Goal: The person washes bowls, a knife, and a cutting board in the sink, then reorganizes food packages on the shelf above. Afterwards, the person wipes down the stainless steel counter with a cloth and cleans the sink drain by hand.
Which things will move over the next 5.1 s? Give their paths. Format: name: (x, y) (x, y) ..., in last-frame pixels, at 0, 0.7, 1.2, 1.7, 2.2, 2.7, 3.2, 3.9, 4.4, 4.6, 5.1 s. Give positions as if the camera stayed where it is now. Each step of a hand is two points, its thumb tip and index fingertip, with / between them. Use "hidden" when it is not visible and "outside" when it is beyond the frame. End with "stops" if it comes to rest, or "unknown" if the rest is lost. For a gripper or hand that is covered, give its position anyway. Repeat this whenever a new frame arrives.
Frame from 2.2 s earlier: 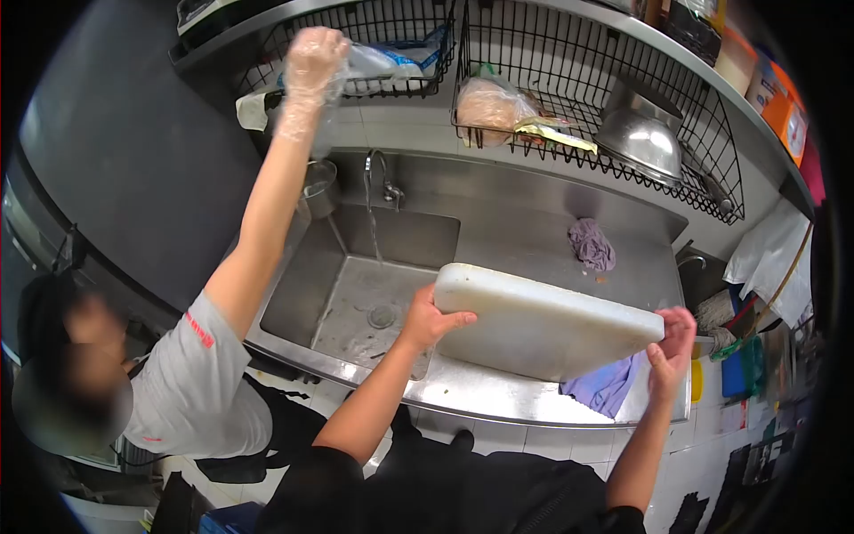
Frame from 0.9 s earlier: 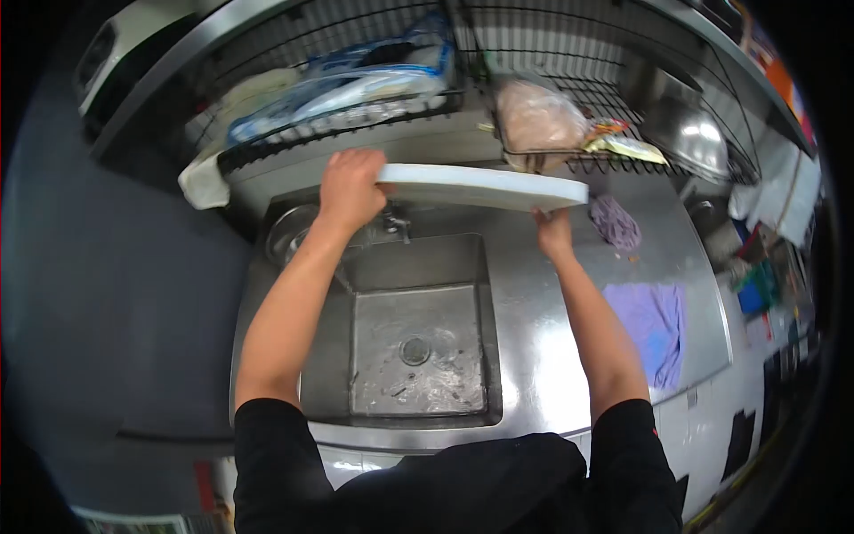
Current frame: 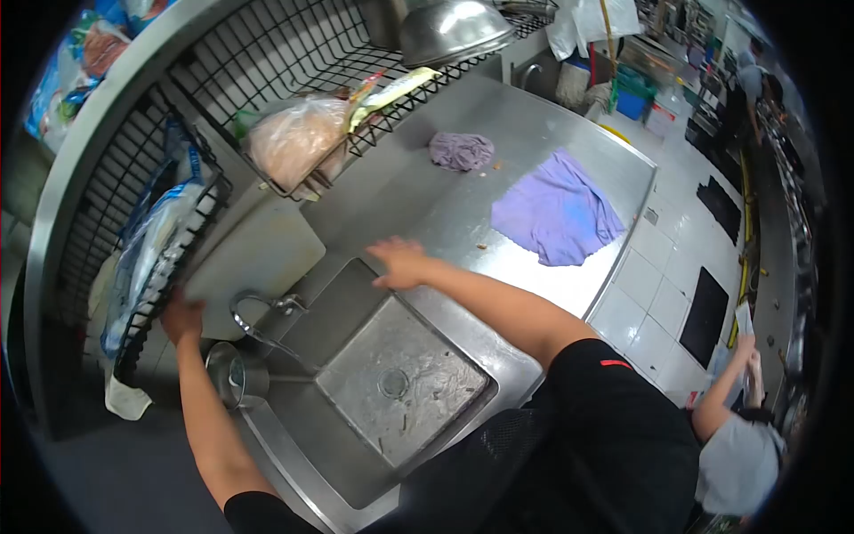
white cutting board: (254, 263) (237, 287) stops
blue-violet cloth: (558, 210) (418, 267) (307, 370) (327, 326) (306, 363) (368, 369) (374, 367) (385, 337) (439, 332) (450, 325) (573, 202)
left hand: (200, 303)/(181, 287) (365, 379)/(350, 371) (297, 407)/(273, 404) (291, 336)/(279, 327) (265, 380)/(270, 358) (345, 363)/(339, 355) (351, 364)/(344, 343) (378, 325)/(371, 321) (439, 306)/(430, 304) (448, 298)/(436, 298) (428, 85)/(419, 54)
right hand: (377, 280)/(371, 243) (419, 290)/(411, 280) (269, 359)/(260, 354) (294, 342)/(273, 324) (287, 370)/(277, 353) (363, 385)/(349, 375) (370, 384)/(363, 395) (404, 346)/(381, 323) (455, 346)/(454, 344) (475, 335)/(473, 333) (600, 196)/(577, 169)

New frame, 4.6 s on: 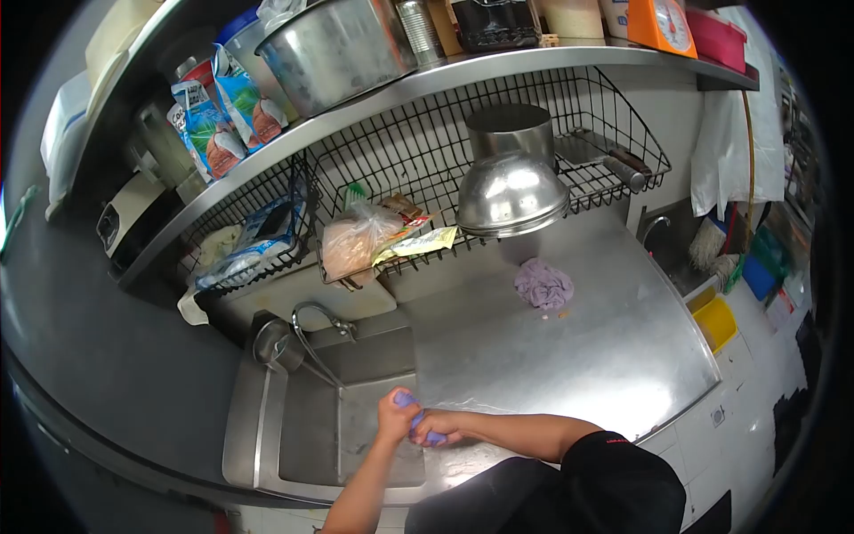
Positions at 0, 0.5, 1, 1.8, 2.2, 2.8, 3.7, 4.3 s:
blue-violet cloth: (419, 418) (597, 386) (638, 142) (643, 159) stops
bunch of colorful seasoning packets: (416, 239) (416, 239) (419, 225) (342, 196) (293, 405) (283, 434) (401, 369) (288, 256)
small brown packet: (400, 208) (400, 208) (400, 208) (400, 208) (402, 205) (367, 188) hidden hidden
left hand: (417, 400)/(410, 394) (429, 256)/(426, 229) (402, 235)/(397, 225) (315, 220)/(308, 219) (289, 417)/(285, 399) (281, 443)/(277, 429) (368, 355)/(365, 349) (265, 369)/(239, 347)
right hand: (415, 436)/(417, 434) (605, 399)/(607, 360) (641, 142)/(655, 116) (416, 203)/(407, 183) (404, 212)/(413, 211) (381, 188)/(399, 189) (413, 331)/(403, 329) (293, 293)/(278, 223)

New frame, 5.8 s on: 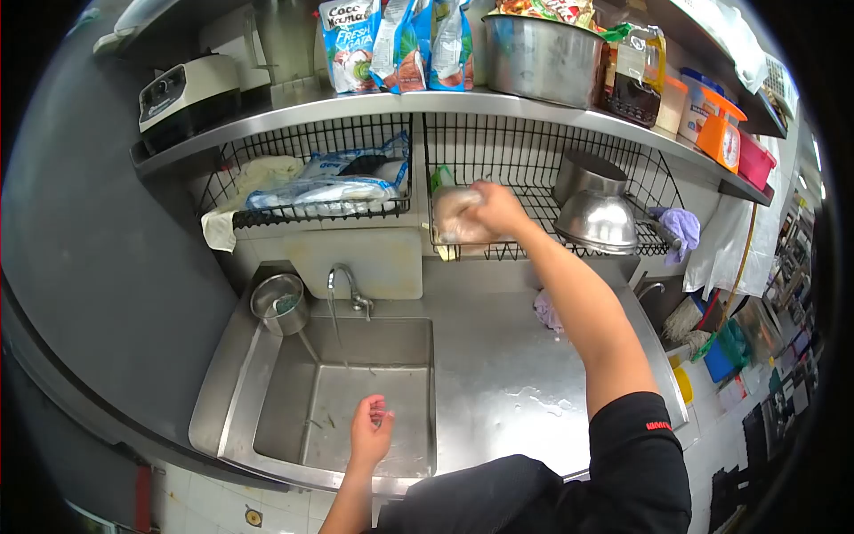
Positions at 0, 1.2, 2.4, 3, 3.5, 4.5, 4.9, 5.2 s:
clear plastic bag of bread: (462, 215) (616, 424) (612, 425) (603, 242) (374, 290) (644, 208) (652, 205) (617, 188)
pale yellow packet: (447, 250) (453, 225) outside (554, 1) stops
blue coconut milk pouch: (402, 47) (402, 47) (402, 47) (402, 47) (402, 47) (402, 47) (402, 47) (406, 14)
left hand: (390, 412)/(380, 397) (466, 217)/(464, 209) outside (460, 222)/(467, 185) (344, 287)/(379, 265) (598, 94)/(575, 82) (549, 85)/(546, 52) (475, 93)/(482, 61)
right hand: (468, 208)/(468, 188) (642, 414)/(648, 408) (632, 412)/(638, 407) (655, 227)/(663, 214) (381, 349)/(380, 275) (655, 235)/(670, 203) (666, 229)/(677, 203) (638, 208)/(641, 176)

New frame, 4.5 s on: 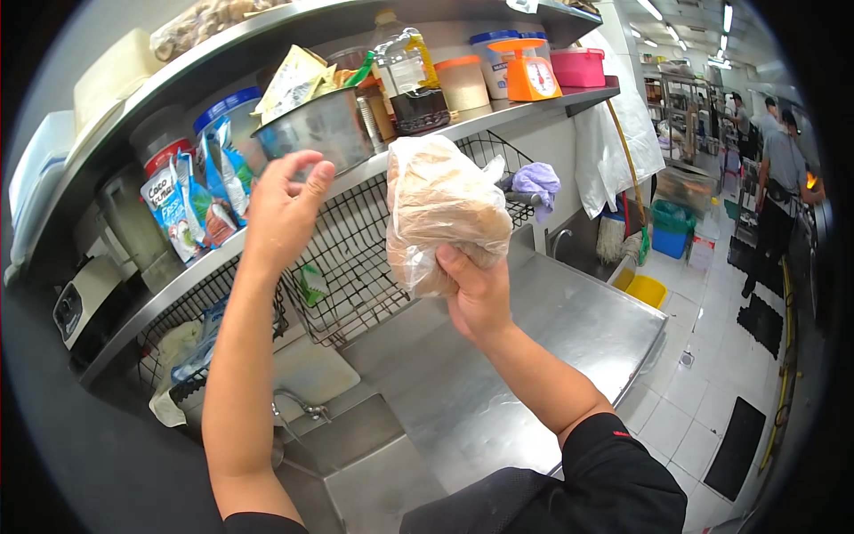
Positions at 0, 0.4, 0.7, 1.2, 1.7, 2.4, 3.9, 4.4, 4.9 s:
clear plastic bag of bread: (444, 214) (458, 201) (401, 218) (313, 261) (244, 453) (154, 257) hidden hidden hidden
blue coconut milk pouch: (203, 203) (203, 203) (188, 180) (181, 192) (143, 297) (143, 297) hidden hidden hidden
blue coconut milk pouch: (233, 174) (233, 174) (231, 169) (212, 177) (157, 286) (157, 286) hidden hidden hidden
left hand: (328, 164)/(319, 159) (304, 175)/(290, 147) (262, 217)/(253, 187) (258, 219)/(247, 192) (188, 375)/(173, 348) (160, 270)/(138, 257) (150, 299)/(133, 291) (142, 286)/(131, 280) (145, 297)/(138, 288)
right hand: (440, 245)/(452, 199) (459, 225)/(469, 189) (412, 233)/(412, 197) (360, 266)/(319, 248) (255, 393)/(227, 344) (170, 292)/(164, 276) (472, 449)/(476, 428) (541, 400)/(548, 376) (465, 340)/(468, 332)

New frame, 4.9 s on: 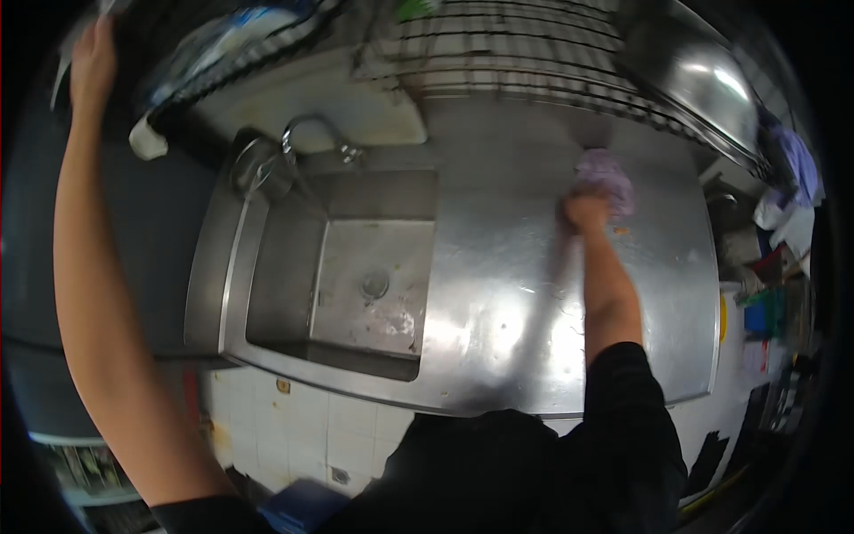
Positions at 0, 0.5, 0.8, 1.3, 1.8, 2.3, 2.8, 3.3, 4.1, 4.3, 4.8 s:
pale mauve cloth: (604, 184) (407, 248) (338, 305) (621, 322) (695, 353) (705, 368) (717, 305) (711, 277) (626, 278) (549, 282) (352, 296)
right hand: (573, 191)/(582, 183) (415, 254)/(406, 249) (335, 333)/(322, 325) (749, 340)/(760, 325) (704, 397)/(710, 392) (695, 393)/(707, 382) (698, 361)/(713, 343) (699, 353)/(705, 340) (597, 403)/(608, 387) (510, 418)/(522, 401) (379, 396)/(378, 377)

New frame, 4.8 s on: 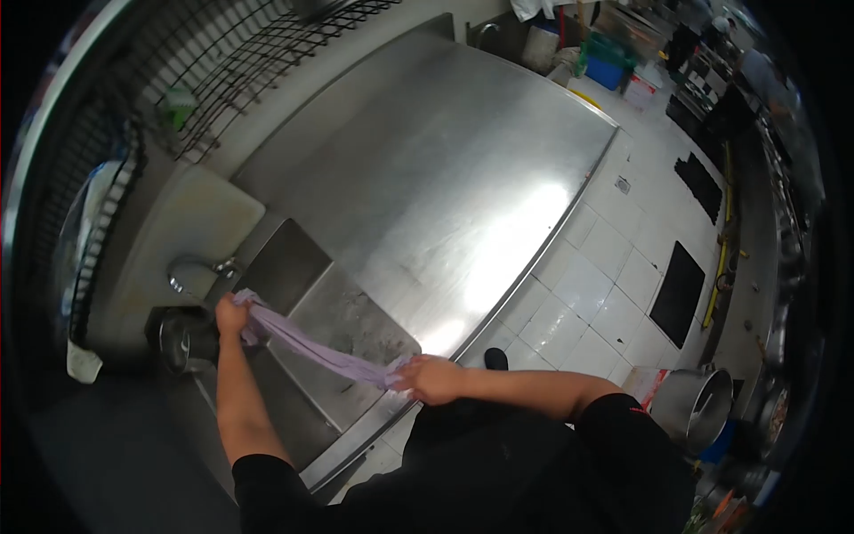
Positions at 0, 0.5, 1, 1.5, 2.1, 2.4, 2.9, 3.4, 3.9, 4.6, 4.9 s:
pale mauve cloth: (314, 347) (251, 324) (192, 351) (226, 312) (216, 331) (209, 336) (207, 308) (210, 311) (250, 340) (253, 334) (257, 353)
left hand: (245, 296)/(231, 292) (192, 287)/(190, 288) (166, 381)/(154, 377) (256, 313)/(243, 310) (195, 325)/(217, 307) (195, 328)/(196, 311) (207, 305)/(181, 301) (205, 302)/(204, 300) (241, 326)/(235, 317) (247, 322)/(247, 319) (257, 342)/(255, 342)
right hand: (411, 394)/(395, 382) (321, 345)/(307, 314) (219, 311)/(222, 301) (199, 322)/(192, 310) (218, 335)/(205, 321) (205, 341)/(200, 333) (216, 291)/(213, 304) (226, 322)/(209, 302) (251, 350)/(246, 334) (271, 336)/(258, 317) (277, 378)/(278, 375)

